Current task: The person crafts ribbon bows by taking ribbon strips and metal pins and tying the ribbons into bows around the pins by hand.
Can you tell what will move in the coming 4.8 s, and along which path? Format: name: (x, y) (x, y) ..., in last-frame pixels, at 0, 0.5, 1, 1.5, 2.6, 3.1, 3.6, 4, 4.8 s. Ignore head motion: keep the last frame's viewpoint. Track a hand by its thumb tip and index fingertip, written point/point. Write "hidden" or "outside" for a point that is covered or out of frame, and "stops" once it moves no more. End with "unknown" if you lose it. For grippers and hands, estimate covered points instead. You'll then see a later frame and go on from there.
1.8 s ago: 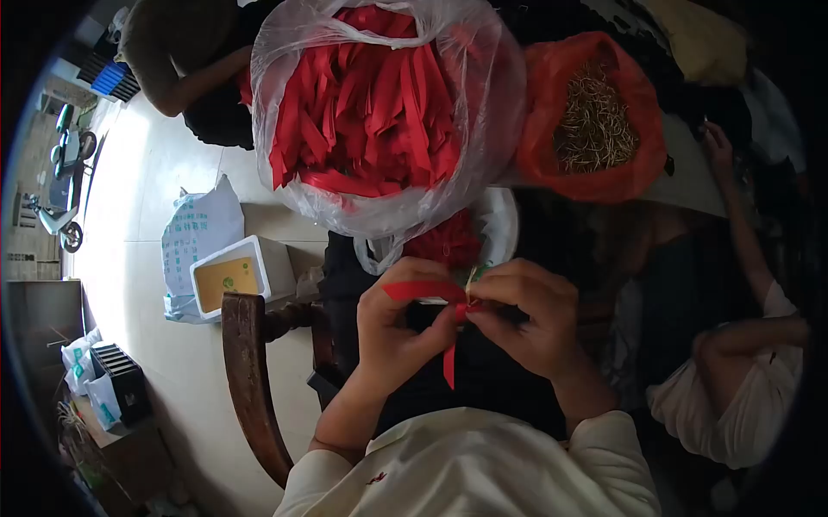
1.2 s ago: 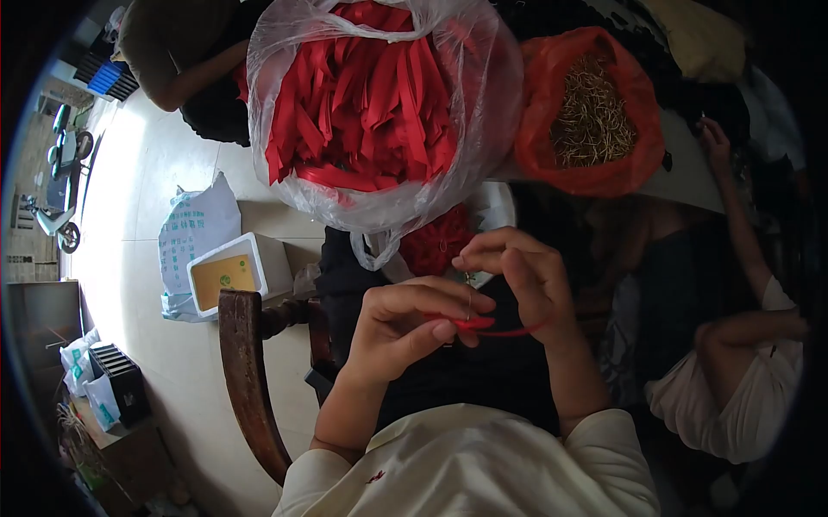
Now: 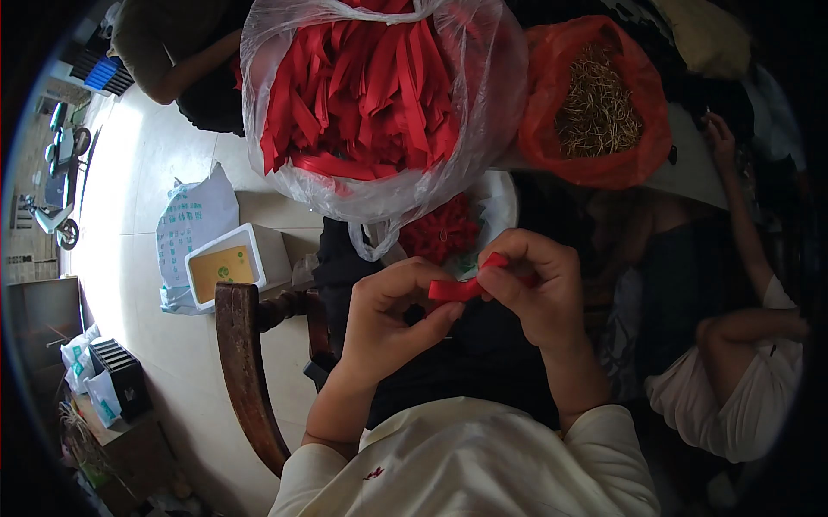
red ribbon strip: (468, 287) (463, 292) (465, 323) (465, 340) hidden hidden hidden hidden hidden
red ribbon strip: hidden hidden hidden hidden (379, 290) (454, 304) (465, 268) (440, 266) (458, 277)
left hand: (457, 311)/(453, 293) (460, 309)/(453, 301) (450, 327)/(443, 330) (455, 333)/(445, 336) (296, 270)/(306, 257) (439, 288)/(447, 270) (446, 292)/(471, 283) (429, 296)/(433, 255) (420, 288)/(414, 248)
right hand: (479, 275)/(484, 268) (469, 288)/(479, 280) (484, 314)/(494, 311) (479, 336)/(489, 325) (454, 317)/(439, 254) (460, 301)/(465, 285) (472, 259)/(489, 249) (474, 265)/(483, 243) (455, 299)/(451, 287)

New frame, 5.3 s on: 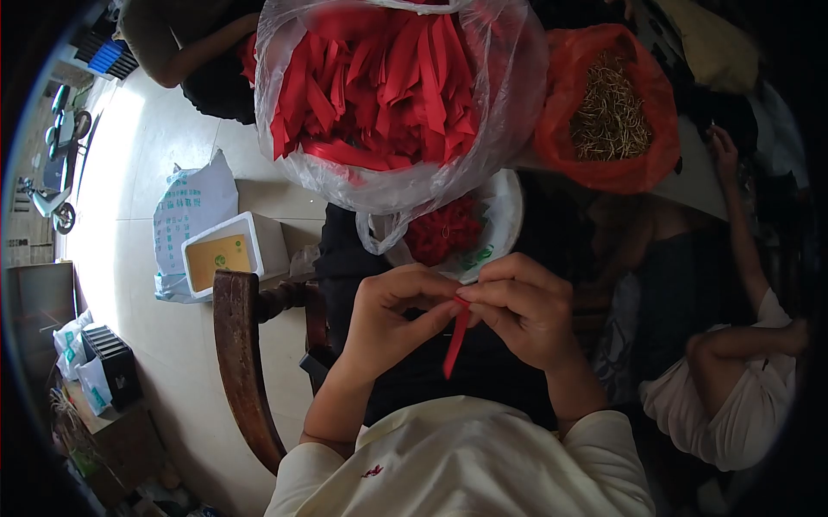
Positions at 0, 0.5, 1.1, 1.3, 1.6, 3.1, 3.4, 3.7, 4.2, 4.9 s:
red ribbon strip: (461, 318) (464, 310) (428, 320) (409, 330) (264, 277) (204, 257) stops
left hand: (456, 310)/(458, 292) (455, 323)/(461, 306) (437, 320)/(444, 311) (417, 330)/(425, 319) (263, 275)/(267, 270) (197, 251)/(200, 247) stops
right hand: (468, 306)/(467, 289) (473, 300)/(473, 294) (445, 306)/(443, 300) (430, 320)/(423, 311) (458, 295)/(450, 282) (524, 211)/(528, 211) stops

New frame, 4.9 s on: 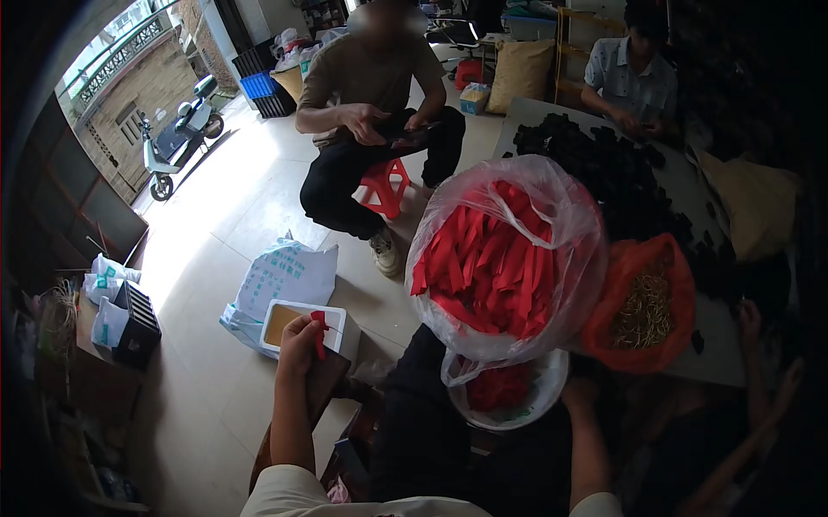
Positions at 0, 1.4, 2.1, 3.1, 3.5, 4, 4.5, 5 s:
red ribbon strip: (318, 328) (320, 329) (432, 372) (496, 413) (504, 401) (499, 407) (490, 399) (474, 404)
left hand: (316, 322)/(319, 321) (317, 322)/(320, 322) (429, 368)/(430, 364) (508, 410)/(513, 394) (495, 401)/(496, 394) (500, 405)/(498, 399) (491, 397)/(491, 392) (476, 402)/(475, 398)
right hand: (568, 387)/(572, 388) (568, 388)/(572, 390) (530, 416)/(527, 404) (522, 399)/(523, 386) (531, 417)/(534, 407) outside/(599, 510) outside (660, 311)/(661, 304)

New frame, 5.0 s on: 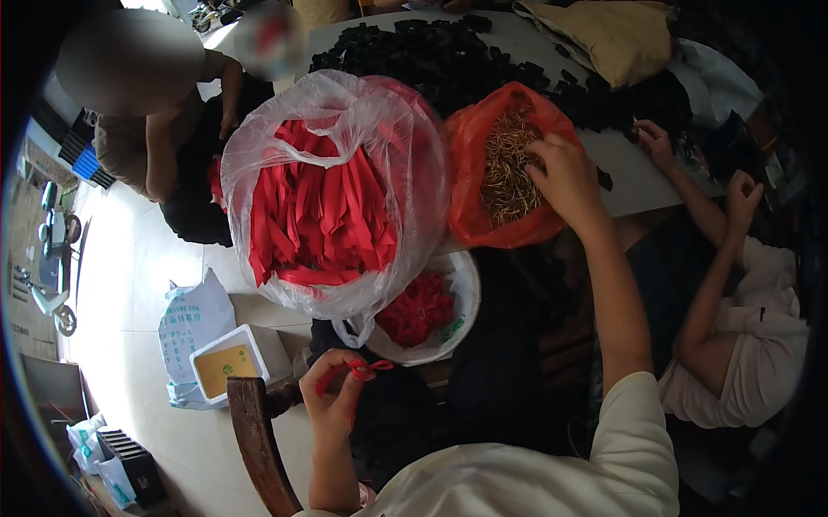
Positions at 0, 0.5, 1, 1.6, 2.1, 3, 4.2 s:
red ribbon strip: (364, 371) (362, 364) (118, 391) (205, 412) (259, 391) (360, 351) (391, 377)
gold metal pin: hidden (542, 145) (499, 268) (453, 328) (414, 327) (381, 336) (395, 365)
left hand: (363, 367)/(362, 363) (370, 361)/(367, 355) (111, 386)/(114, 375) (203, 412)/(204, 402) (264, 393)/(267, 391) (364, 345)/(369, 332) (392, 376)/(388, 360)
right hand: (534, 165)/(532, 157) (546, 152)/(550, 151) (508, 275)/(511, 268) (460, 331)/(463, 329) (421, 333)/(423, 333) (389, 332)/(388, 329) (401, 364)/(405, 359)

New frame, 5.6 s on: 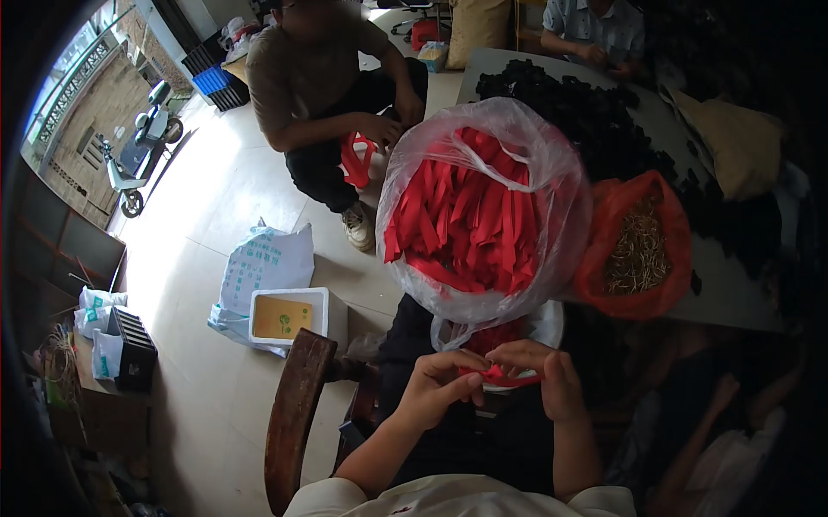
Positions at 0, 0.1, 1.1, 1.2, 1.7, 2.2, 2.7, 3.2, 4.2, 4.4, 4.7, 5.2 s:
red ribbon strip: (495, 375) (497, 373) (500, 372) (501, 371) (493, 391) (419, 345) (345, 299) (343, 306) (465, 392) (479, 394) (483, 381) (491, 364)
left hand: (479, 381)/(487, 370) (483, 381)/(489, 371) (495, 385)/(493, 373) (495, 384)/(491, 371) (485, 391)/(483, 394) (422, 353)/(423, 340) (341, 303)/(348, 301) (339, 309)/(346, 306) (459, 387)/(451, 391) (468, 392)/(457, 397) (475, 377)/(469, 385) (429, 342)/(426, 321)
right hand: (554, 357)/(499, 349) (529, 371)/(506, 356) (505, 370)/(514, 365) (509, 367)/(512, 368) (509, 386)/(513, 387) (426, 348)/(432, 330) (427, 291)/(439, 298) (356, 297)/(368, 283) (470, 386)/(480, 382) (494, 387)/(501, 387) (495, 370)/(499, 371) (499, 360)/(505, 361)

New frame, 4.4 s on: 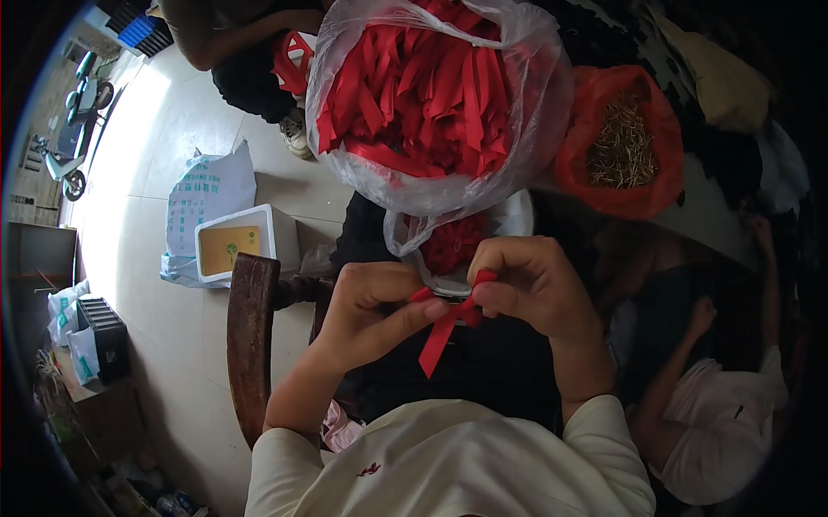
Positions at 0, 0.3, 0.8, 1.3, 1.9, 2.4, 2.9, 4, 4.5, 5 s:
red ribbon strip: (455, 310) (459, 291) (461, 267) hidden hidden hidden hidden hidden hidden hidden
red ribbon strip: hidden hidden hidden hidden hidden hidden hidden (387, 244) (497, 259) (517, 226)
left hand: (441, 308)/(426, 315) (447, 287)/(440, 297) (380, 244)/(374, 217) unknown
right hand: (477, 300)/(484, 298) (474, 275)/(479, 277) (472, 262)/(478, 263) (513, 240)/(513, 230) (514, 241)/(516, 242) (515, 243)/(515, 241) (489, 183)/(492, 167) (516, 330)/(507, 301) (508, 230)/(518, 224) (540, 195)/(568, 178)

